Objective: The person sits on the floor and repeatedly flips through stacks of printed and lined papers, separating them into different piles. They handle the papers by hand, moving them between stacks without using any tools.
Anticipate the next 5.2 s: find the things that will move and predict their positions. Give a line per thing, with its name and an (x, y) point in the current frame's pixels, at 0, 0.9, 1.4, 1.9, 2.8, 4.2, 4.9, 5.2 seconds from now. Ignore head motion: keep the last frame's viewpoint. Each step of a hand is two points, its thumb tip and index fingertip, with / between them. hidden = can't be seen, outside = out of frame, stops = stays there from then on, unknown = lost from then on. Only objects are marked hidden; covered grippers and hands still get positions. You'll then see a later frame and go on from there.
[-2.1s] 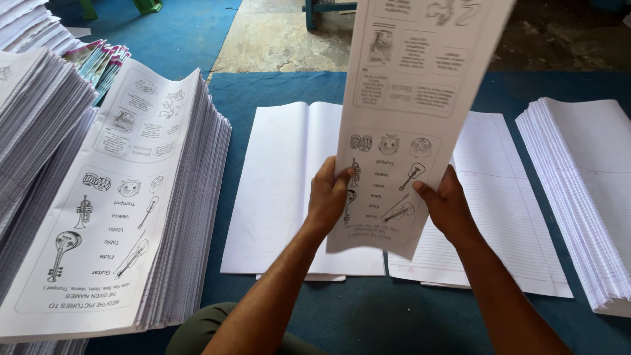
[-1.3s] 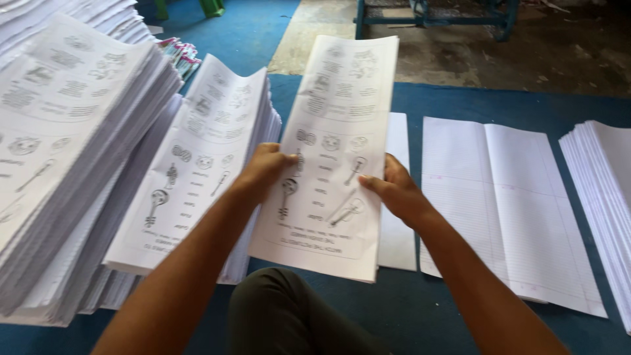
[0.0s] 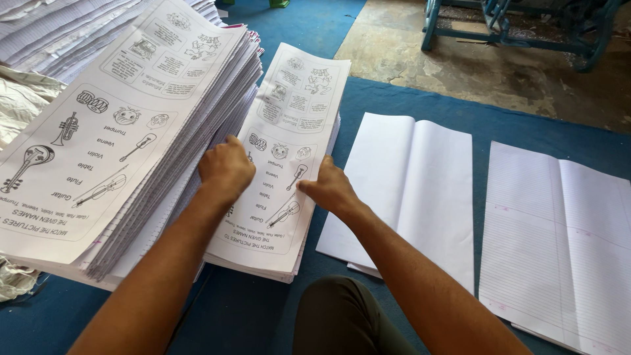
left hand: (244, 162)/(229, 148) (241, 150)/(227, 138) (239, 150)/(227, 140) (241, 150)/(227, 136) (358, 154)/(358, 138) (481, 290)/(478, 291) (501, 309)/(500, 288) (500, 311)/(499, 289)
right hand: (299, 183)/(319, 165) (288, 173)/(323, 152) (287, 173)/(322, 149) (287, 172)/(322, 149) (362, 170)/(363, 189) (503, 288)/(510, 303) (509, 284)/(508, 297) (511, 288)/(509, 297)

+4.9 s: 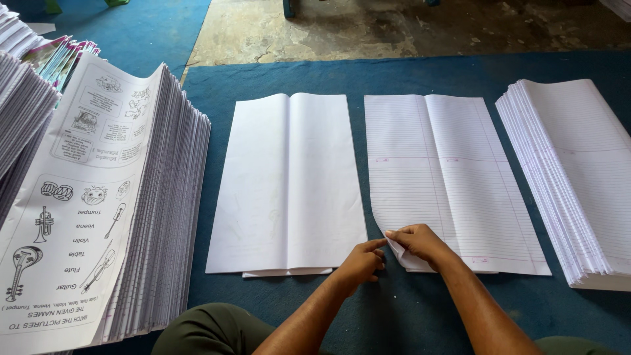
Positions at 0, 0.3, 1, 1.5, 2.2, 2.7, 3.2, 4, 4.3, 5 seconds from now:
folded lined paper section: (586, 168) (586, 168) (586, 168) (586, 168) (586, 168) (586, 168) (586, 168) (605, 174) (596, 182) (599, 183)
left hand: (380, 262)/(382, 240) (381, 264)/(382, 241) (381, 267)/(383, 241) (374, 255)/(366, 236) (383, 217)/(385, 229) (390, 231)/(388, 238) (392, 230)/(387, 239) stops
right hand: (387, 233)/(392, 244) (392, 235)/(396, 242) (390, 240)/(397, 249) (396, 240)/(401, 242) (392, 230)/(407, 243) (484, 215)/(496, 219) (567, 215)/(591, 214) (595, 226)/(600, 229) (568, 227)/(593, 228) (585, 225)/(594, 228)

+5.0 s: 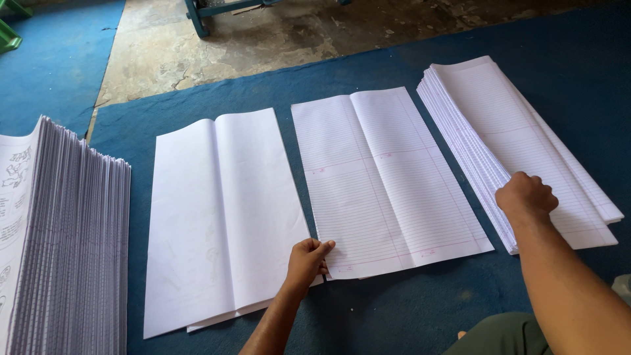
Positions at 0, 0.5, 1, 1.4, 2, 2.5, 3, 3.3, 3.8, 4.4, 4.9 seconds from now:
large creased lined sheets: (380, 176) (379, 177) (369, 182) (350, 190) (351, 189) (351, 189) (353, 189) (353, 189) (356, 189) (401, 158) (417, 165)
folded lined paper section: (511, 150) (483, 114) (434, 133) (421, 160) (425, 167) (425, 167) (427, 168) (428, 168) (429, 170) (451, 175) (477, 209)
left hand: (333, 238)/(329, 252) (333, 239)/(328, 252) (334, 239)/(330, 251) (333, 239)/(330, 251) (334, 239)/(330, 251) (334, 240)/(331, 251) (335, 241)/(332, 251) (335, 242)/(333, 251) (340, 235)/(337, 245) (432, 201)/(432, 212) (451, 204)/(456, 216)
right hand: (507, 193)/(516, 193) (498, 161)/(504, 151) (469, 148)/(471, 122) (458, 177)/(466, 158) (462, 183)/(471, 167) (463, 184)/(473, 167) (464, 187)/(474, 170) (465, 188)/(477, 172) (466, 189)/(477, 173) (469, 191)/(479, 176) (468, 172)/(472, 177)

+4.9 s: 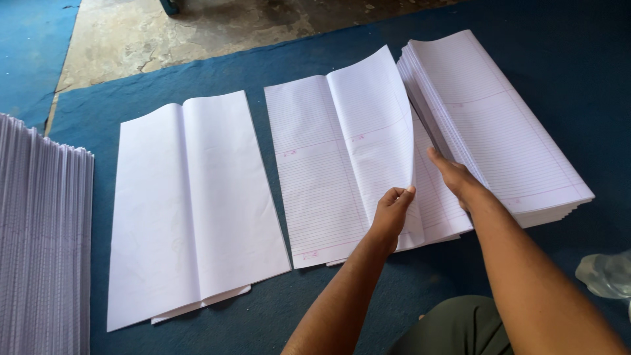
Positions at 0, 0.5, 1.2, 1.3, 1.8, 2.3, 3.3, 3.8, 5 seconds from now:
large creased lined sheets: (378, 148) (388, 153) (378, 150) (378, 150) (375, 151) (368, 150) (313, 166) (317, 170) (315, 171)
left hand: (409, 188)/(416, 199) (370, 212)/(365, 211) (363, 217)/(366, 219) (363, 220)/(362, 221) (354, 221)/(354, 220) (342, 219)/(344, 221) (146, 260)/(142, 263) (137, 275)/(115, 281) (122, 275)/(93, 272)
right hand: (428, 154)/(437, 159) (425, 178)/(439, 164) (409, 179)/(426, 169) (408, 181)/(425, 170) (402, 177)/(411, 185) (393, 176)/(394, 165) (341, 196)/(346, 188) (344, 202)/(350, 195) (342, 204)/(349, 195)

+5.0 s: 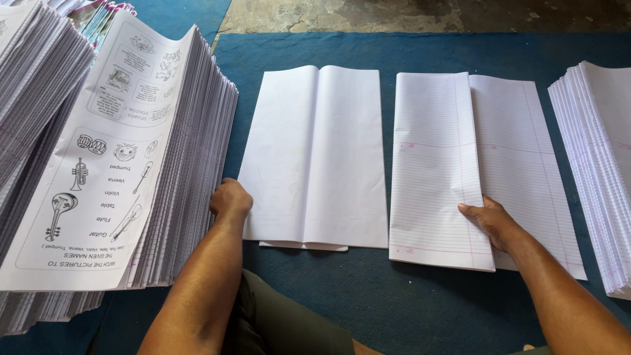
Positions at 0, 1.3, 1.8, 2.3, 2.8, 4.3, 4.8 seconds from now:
large creased lined sheets: (437, 165) (437, 166) (436, 165) (436, 166) (433, 161) (380, 152) (381, 156)
white cover sheet with pictures on one side: (312, 151) (313, 153) (312, 152) (311, 153) (311, 156) (344, 150) (347, 151)
left hand: (244, 197)/(224, 186) (247, 190)/(225, 177) (256, 191)/(243, 174) (247, 187)/(240, 185) (262, 174)/(251, 172) (314, 182)/(307, 178) (313, 188)/(314, 181)
right hand: (458, 206)/(463, 200) (458, 207)/(462, 201) (457, 206)/(461, 201) (456, 206)/(461, 201) (455, 200)/(455, 193) (370, 186)/(369, 181) (371, 187)/(370, 182)

